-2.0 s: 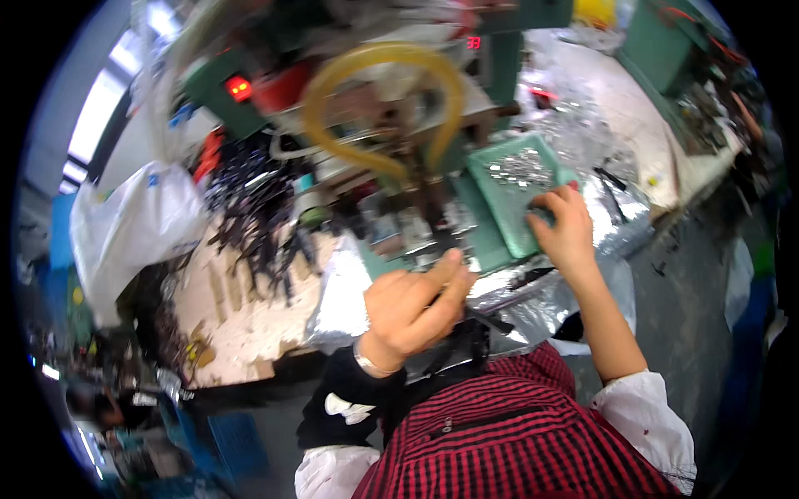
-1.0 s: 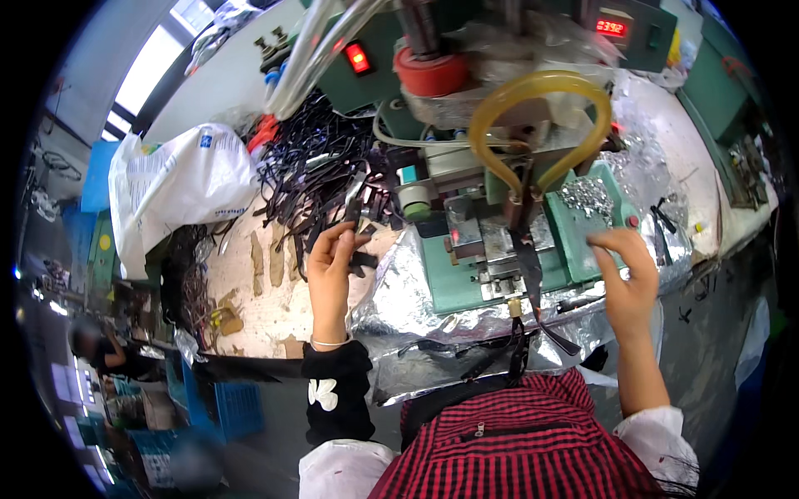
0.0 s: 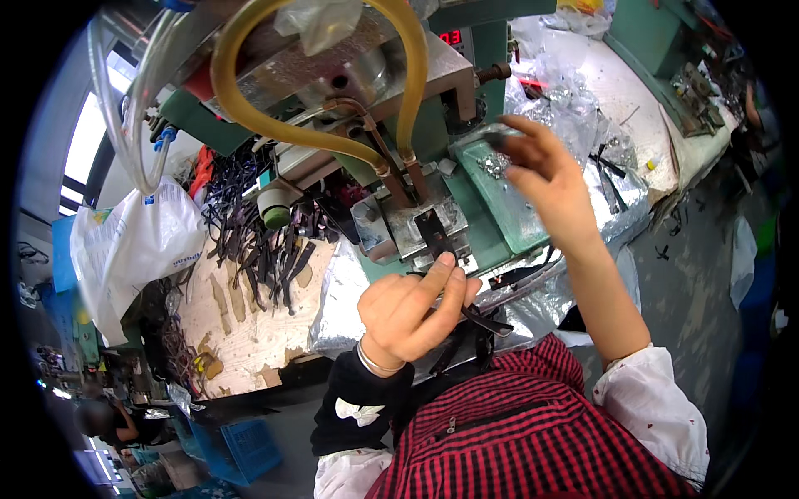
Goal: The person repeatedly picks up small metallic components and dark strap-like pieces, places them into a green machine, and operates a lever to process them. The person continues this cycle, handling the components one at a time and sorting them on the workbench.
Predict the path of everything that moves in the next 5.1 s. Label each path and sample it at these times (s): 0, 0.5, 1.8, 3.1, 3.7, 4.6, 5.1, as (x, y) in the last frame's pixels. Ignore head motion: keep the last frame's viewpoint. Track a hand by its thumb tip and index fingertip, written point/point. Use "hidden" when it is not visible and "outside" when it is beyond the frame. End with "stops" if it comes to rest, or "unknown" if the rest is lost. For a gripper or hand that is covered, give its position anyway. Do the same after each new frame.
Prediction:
dark strap-like piece: hidden hidden (310, 290) (469, 257) (491, 250) (460, 262) hidden
dark strap-like piece: hidden hidden hidden hidden hidden (287, 297) (452, 269)
left hand: (464, 279)/(464, 273) (461, 287)/(462, 272) (299, 289)/(298, 276) (456, 314)/(455, 303) (273, 219)/(257, 215) (274, 294)/(288, 282) (463, 276)/(463, 267)
right hand: (508, 174)/(505, 122) (534, 205)/(538, 196) (445, 210)/(452, 180) (522, 199)/(526, 193) (528, 197)/(521, 188) (435, 210)/(451, 156) (505, 174)/(488, 140)

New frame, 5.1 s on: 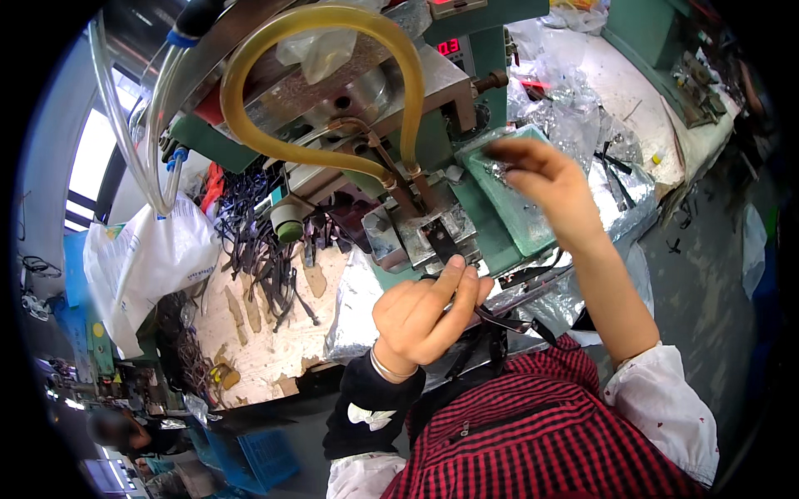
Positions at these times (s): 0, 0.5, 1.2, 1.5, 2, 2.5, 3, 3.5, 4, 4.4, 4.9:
left hand: (474, 281)/(473, 272) (466, 278)/(467, 271) (314, 224)/(267, 211) (292, 300)/(289, 302) (306, 285)/(305, 274) (229, 246)/(236, 250) (304, 298)/(300, 297) (306, 303)/(303, 305) (312, 304)/(309, 303) (198, 175)/(203, 177) (295, 241)/(277, 235)
right hand: (511, 178)/(492, 145) (548, 200)/(545, 186) (516, 193)/(512, 185) (552, 209)/(550, 201) (454, 210)/(461, 176) (468, 281)/(454, 184) (500, 190)/(499, 157) (532, 248)/(529, 236) (512, 205)/(511, 197) (539, 192)/(539, 181) (569, 204)/(580, 186)

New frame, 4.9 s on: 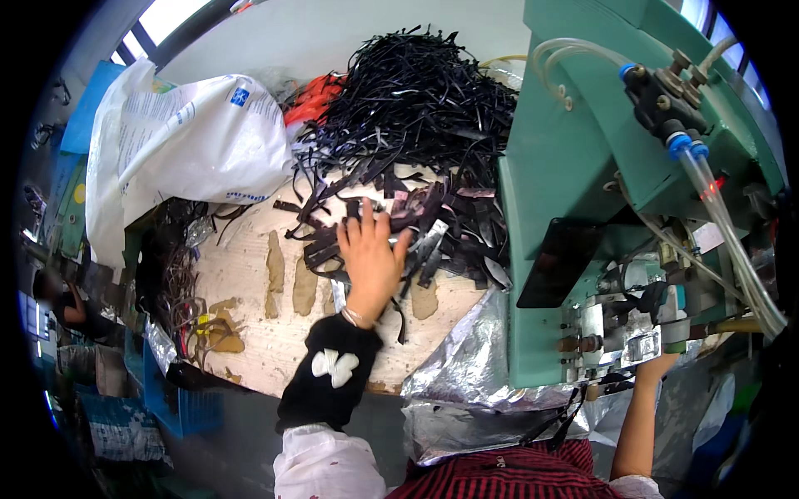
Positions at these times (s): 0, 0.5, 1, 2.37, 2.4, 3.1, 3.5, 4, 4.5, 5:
bunch of dark strap-like pieces: (406, 237) (406, 266) (403, 271) (427, 254) (427, 254) (427, 254) (424, 270) (470, 254) stops
left hand: (405, 233)/(383, 213) (322, 204)/(299, 189) (346, 281)/(340, 274) (393, 178)/(363, 171) (396, 175)/(365, 168) (343, 185)/(344, 185) (390, 227)/(401, 252) (388, 97)/(380, 110) (450, 121)/(451, 115) (465, 196)/(458, 175)
right hand: (654, 330)/(667, 319) (670, 320)/(673, 308) (669, 333)/(673, 324) (669, 328)/(671, 326) (670, 328)/(672, 326) (659, 327)/(663, 320) (664, 321)/(664, 314) (655, 325)/(664, 314) stops

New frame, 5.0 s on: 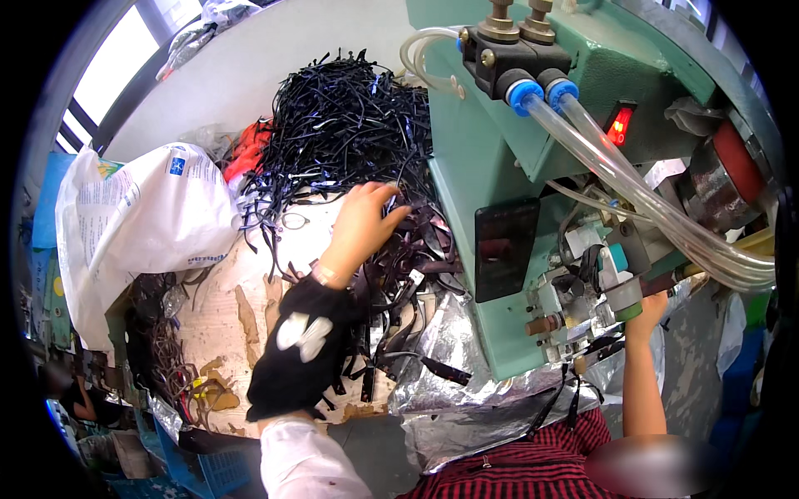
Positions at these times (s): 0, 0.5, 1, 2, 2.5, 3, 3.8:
bunch of dark strap-like pieces: (399, 274) (399, 274) (399, 274) (397, 292) (395, 303) (373, 296) (416, 300)
left hand: (404, 209)/(394, 189) (353, 223)/(351, 213) (387, 197)/(404, 190) (401, 229)/(408, 228) (436, 224)/(423, 219) (358, 265)/(353, 257) (344, 194)/(337, 191)

